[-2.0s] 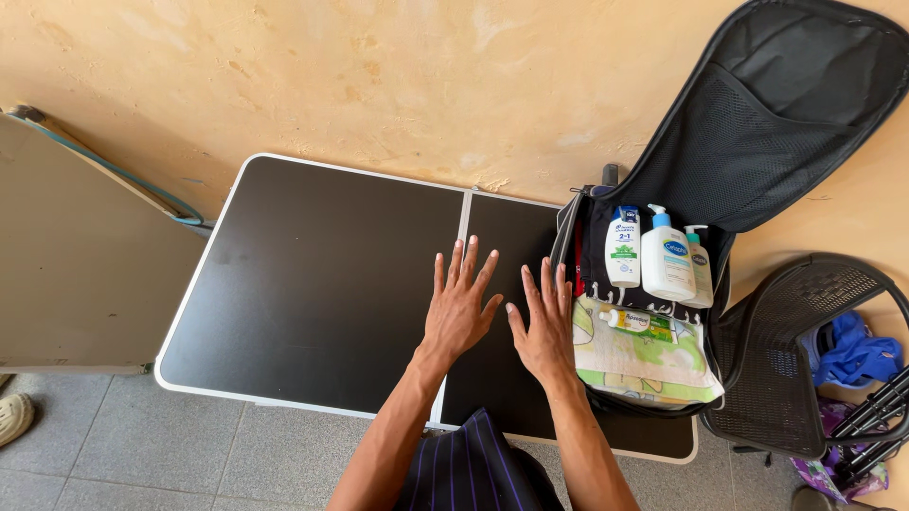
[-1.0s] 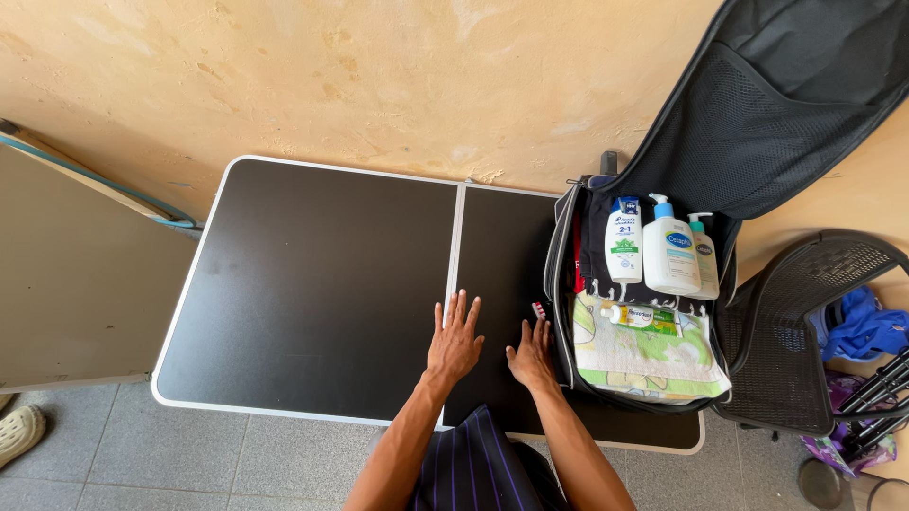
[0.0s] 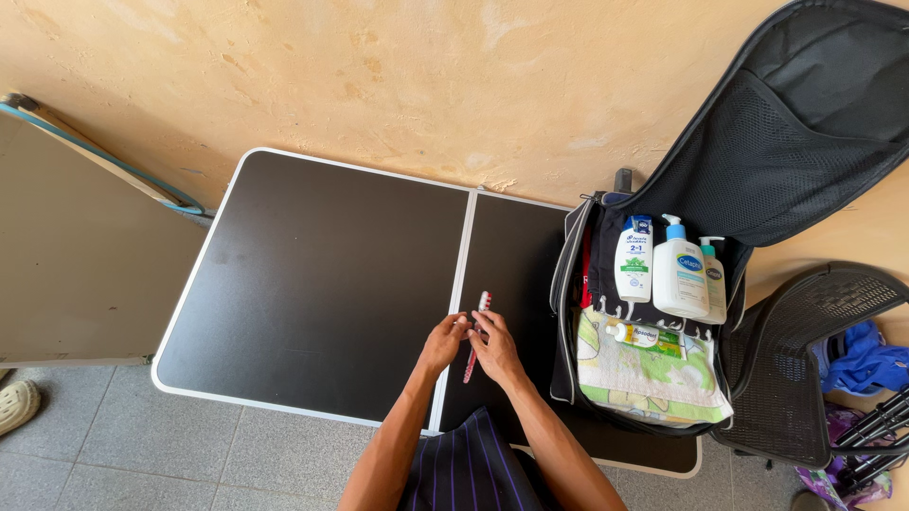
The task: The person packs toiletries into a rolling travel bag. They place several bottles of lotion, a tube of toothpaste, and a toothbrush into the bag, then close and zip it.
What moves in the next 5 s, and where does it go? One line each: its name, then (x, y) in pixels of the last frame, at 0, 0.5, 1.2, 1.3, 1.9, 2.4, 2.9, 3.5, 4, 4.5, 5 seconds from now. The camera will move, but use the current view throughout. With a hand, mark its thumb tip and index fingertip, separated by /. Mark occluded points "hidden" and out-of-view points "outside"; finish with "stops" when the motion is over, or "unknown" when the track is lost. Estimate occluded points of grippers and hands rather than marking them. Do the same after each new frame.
red toothbrush: (477, 336) (453, 338) (477, 303) (478, 302) (497, 302) (533, 305) (528, 306) (479, 298) (499, 311) (511, 317) (502, 312)
left hand: (464, 316)/(467, 311) (453, 289)/(461, 285) (415, 289)/(445, 276) (417, 290)/(447, 276) (437, 289)/(468, 286) (490, 332)/(502, 323) (478, 324)/(482, 314) (468, 250)/(474, 239) (516, 269)/(517, 266) (487, 248)/(518, 262) (486, 256)/(519, 251)
right hand: (470, 331)/(473, 312) (453, 330)/(451, 319) (535, 308)/(518, 297) (536, 306)/(519, 295) (552, 307)/(539, 294) (580, 284)/(567, 271) (589, 290)/(570, 281) (499, 332)/(486, 317) (492, 336)/(473, 333) (511, 347)/(494, 354) (500, 343)/(491, 358)

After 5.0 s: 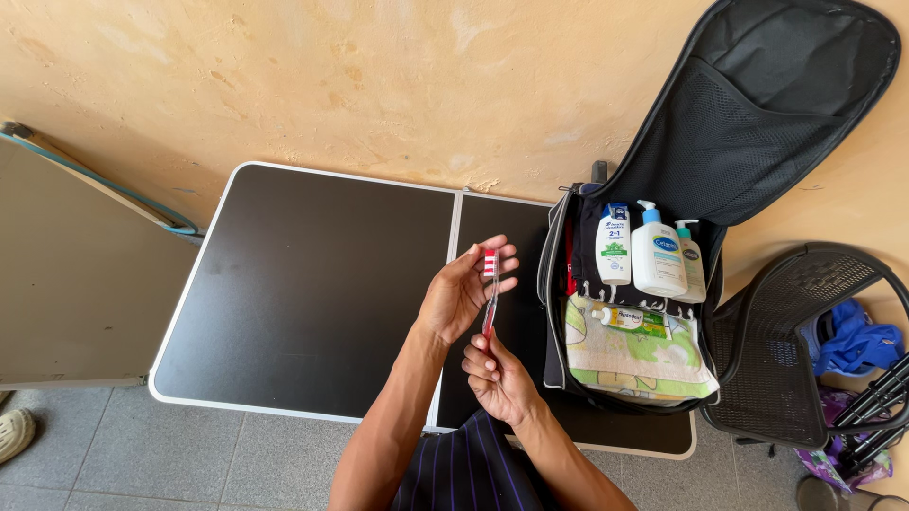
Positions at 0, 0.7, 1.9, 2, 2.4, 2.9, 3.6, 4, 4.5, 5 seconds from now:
red toothbrush: (491, 299) (494, 301) (505, 290) (510, 291) (547, 306) (636, 334) (662, 351) stops
left hand: (473, 246)/(504, 240) (486, 254)/(498, 240) (456, 271)/(459, 260) (460, 277)/(463, 267) (486, 295)/(492, 288) (574, 329)/(579, 323) (622, 338)/(615, 336) (618, 339)/(610, 340) (620, 342)/(615, 338) (585, 316)/(553, 303)
right hand: (493, 332)/(485, 347) (502, 322)/(490, 338) (560, 313)/(548, 305) (566, 314)/(557, 303) (609, 319)/(598, 301) (699, 345)/(685, 328) (709, 358)/(695, 353) (697, 358)/(685, 356) (695, 358)/(690, 354) (752, 337)/(739, 334)

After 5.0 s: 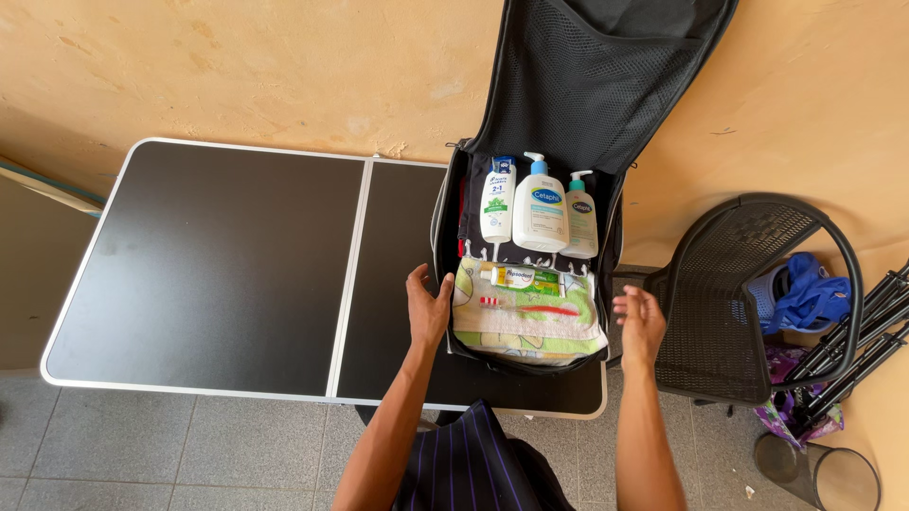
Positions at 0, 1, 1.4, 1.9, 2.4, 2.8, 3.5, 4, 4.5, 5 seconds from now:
black rolling travel bag with red and blue panels: (528, 260) (529, 269) (520, 269) (467, 267) (383, 264) (327, 258) (307, 253) (311, 252) (306, 251) (282, 245)
left hand: (450, 274)/(423, 263) (444, 244)/(450, 239) (435, 241)/(446, 250) (381, 239)/(393, 245) (299, 235)/(313, 238) (246, 229)/(264, 229) (233, 228)/(250, 231) (239, 235)/(256, 235) (230, 229)/(245, 235) (187, 59)/(202, 71)
right hand: (629, 289)/(624, 287) (616, 262)/(614, 260) (598, 261)/(593, 256) (551, 254)/(548, 254) (480, 259)/(468, 254) (425, 248)/(421, 245) (405, 242)/(404, 241) (413, 231)/(406, 233) (404, 224)/(421, 236) (429, 91)/(433, 116)

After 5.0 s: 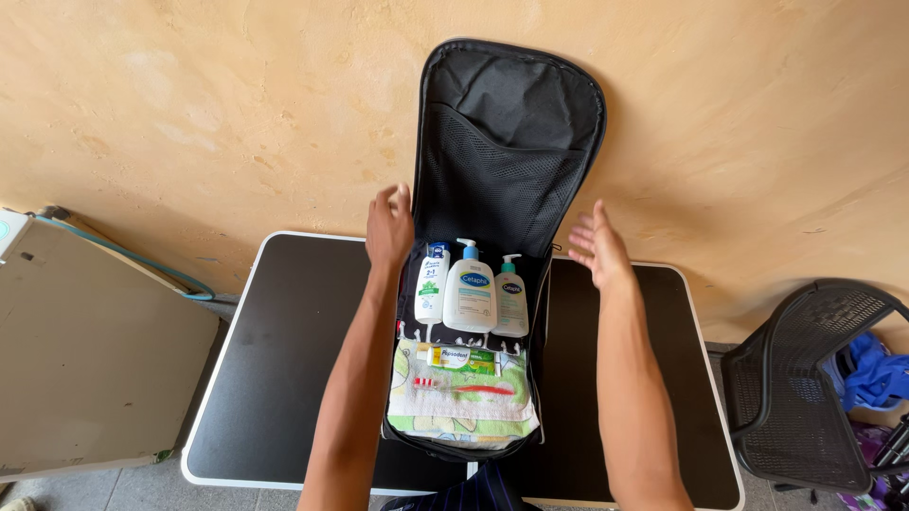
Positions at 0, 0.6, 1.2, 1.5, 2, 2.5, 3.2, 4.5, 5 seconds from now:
black rolling travel bag with red and blue panels: (466, 342) (462, 347) (460, 343) (455, 340) (459, 338) (461, 343) (459, 340) (446, 335) (446, 332)
left hand: (402, 187)/(391, 190) (378, 139)/(400, 160) (379, 161)/(406, 180) (377, 210)/(407, 219) (383, 298)/(392, 289) (390, 329)/(381, 314) (392, 327)/(382, 306) (523, 235)/(527, 217) (526, 232)/(526, 217)
right hand: (600, 205)/(580, 219) (611, 160)/(570, 193) (606, 187)/(556, 216) (584, 232)/(545, 246) (550, 320)/(534, 302) (532, 352)/(530, 322) (526, 349)/(526, 323) (543, 235)/(535, 236) (537, 251)/(539, 253)

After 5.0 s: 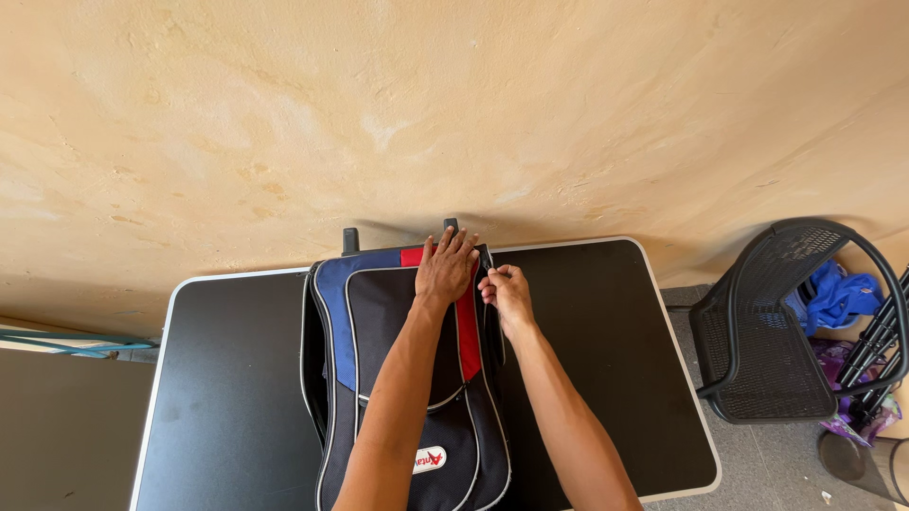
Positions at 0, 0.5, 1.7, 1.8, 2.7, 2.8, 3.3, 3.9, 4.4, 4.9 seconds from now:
left hand: (476, 253)/(475, 233) (481, 252)/(468, 237) (494, 292)/(496, 264) (498, 327)/(514, 307) (480, 388)/(487, 390) (481, 387)/(487, 388) (515, 465)/(508, 462) outside/(504, 508) outside outside
right hand: (492, 269)/(495, 270) (502, 327)/(500, 331) (504, 402)/(496, 402) (499, 403)/(494, 403) (529, 492)/(517, 478) outside/(506, 495) outside (503, 455)/(510, 423) (465, 459)/(492, 408) (463, 449)/(496, 405)

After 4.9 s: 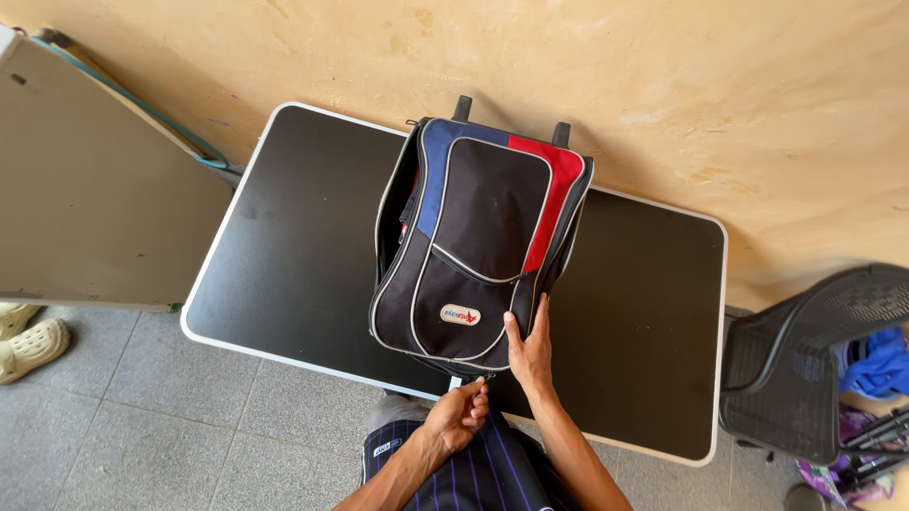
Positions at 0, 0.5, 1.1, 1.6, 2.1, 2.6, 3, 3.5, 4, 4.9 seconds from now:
left hand: (480, 379)/(480, 390) (465, 378)/(464, 389) (473, 371)/(470, 381) (456, 368)/(454, 377) (427, 364)/(425, 372) (378, 335)/(381, 351) (387, 348)/(379, 342) (398, 347)/(383, 343) (367, 349)/(374, 341) (365, 272)/(369, 266)
right hand: (508, 312)/(545, 294) (506, 312)/(549, 292) (498, 340)/(528, 335) (503, 333)/(510, 329) (505, 334)/(514, 330) (514, 335)/(528, 326) (429, 362)/(453, 316) (408, 350)/(397, 307) stops

